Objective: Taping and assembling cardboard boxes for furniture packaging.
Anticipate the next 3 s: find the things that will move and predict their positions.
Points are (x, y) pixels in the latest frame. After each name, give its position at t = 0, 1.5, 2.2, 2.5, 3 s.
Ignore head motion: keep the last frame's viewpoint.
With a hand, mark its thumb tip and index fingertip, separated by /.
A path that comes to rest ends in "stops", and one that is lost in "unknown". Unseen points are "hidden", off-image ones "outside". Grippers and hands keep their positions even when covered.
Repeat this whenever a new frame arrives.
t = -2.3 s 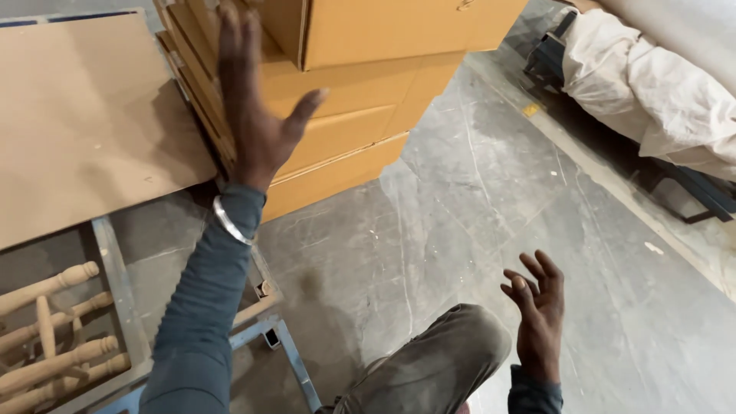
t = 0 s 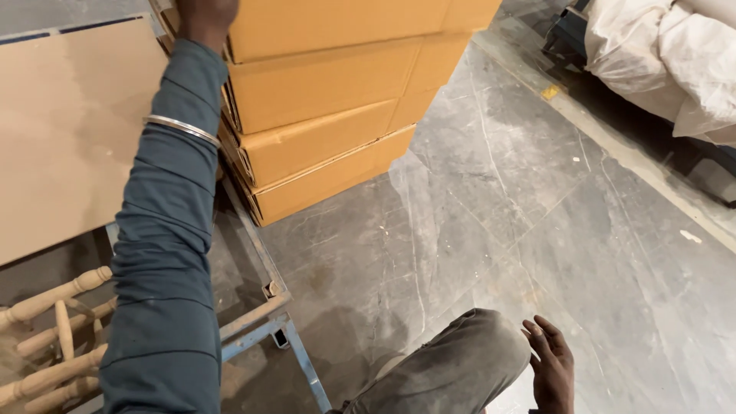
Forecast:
right hand: (537, 328)/(537, 319) (633, 395)/(642, 379) (589, 406)/(613, 392) outside outside

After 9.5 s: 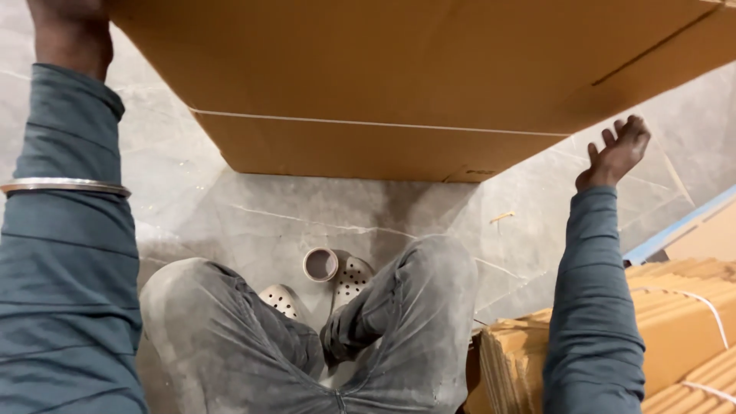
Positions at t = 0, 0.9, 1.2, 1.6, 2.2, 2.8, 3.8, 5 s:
bundle of flattened cardboard boxes: (385, 83) (385, 82) (385, 82) (339, 77) (315, 129) (317, 178) (343, 161) (343, 161)

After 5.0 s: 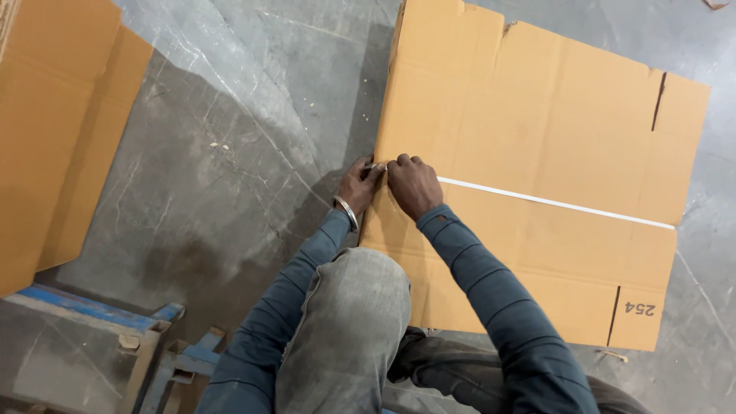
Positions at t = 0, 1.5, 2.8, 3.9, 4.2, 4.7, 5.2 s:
left hand: (383, 164)/(378, 155) (386, 174)/(376, 149) (393, 168)/(389, 160) (399, 168)/(399, 161) (397, 170)/(398, 164) stops
right hand: (392, 175)/(398, 175) (407, 175)/(405, 171) (408, 174)/(414, 175) (421, 174)/(428, 167) (426, 170)/(427, 165) (417, 176)/(412, 167) (416, 170)/(412, 167)

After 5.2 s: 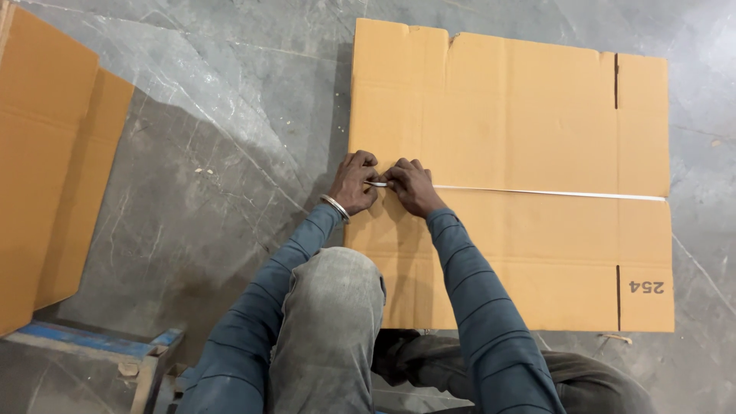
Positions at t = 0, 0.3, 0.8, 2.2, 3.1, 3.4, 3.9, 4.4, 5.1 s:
left hand: (374, 189)/(372, 183) (371, 185)/(372, 180) (383, 190)/(379, 173) (370, 178)/(372, 178) (328, 165)/(343, 179) (357, 175)/(350, 178) (354, 172)/(353, 176) (321, 174)/(330, 185) (311, 157)/(319, 164)

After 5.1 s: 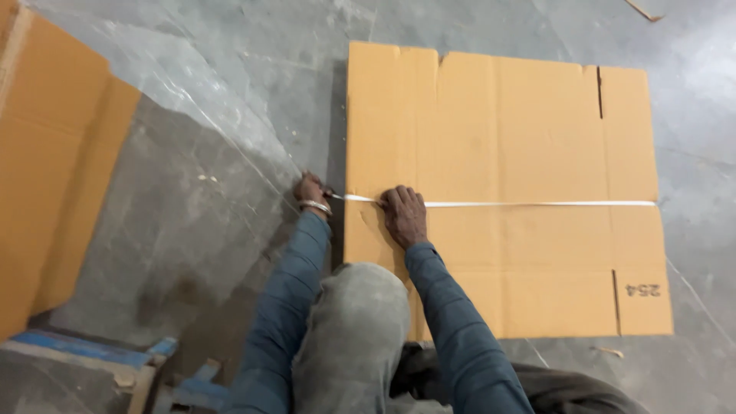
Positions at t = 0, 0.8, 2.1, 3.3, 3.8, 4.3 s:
bundle of flattened cardboard boxes: (501, 195) (501, 195) outside outside hidden hidden
short piece of white strap: (333, 194) (346, 178) hidden outside (312, 199) (284, 198)
left hand: (307, 174)/(315, 181) (344, 193)/(354, 196) unknown
right hand: (381, 199)/(385, 198) (383, 201)/(388, 201) outside outside unknown

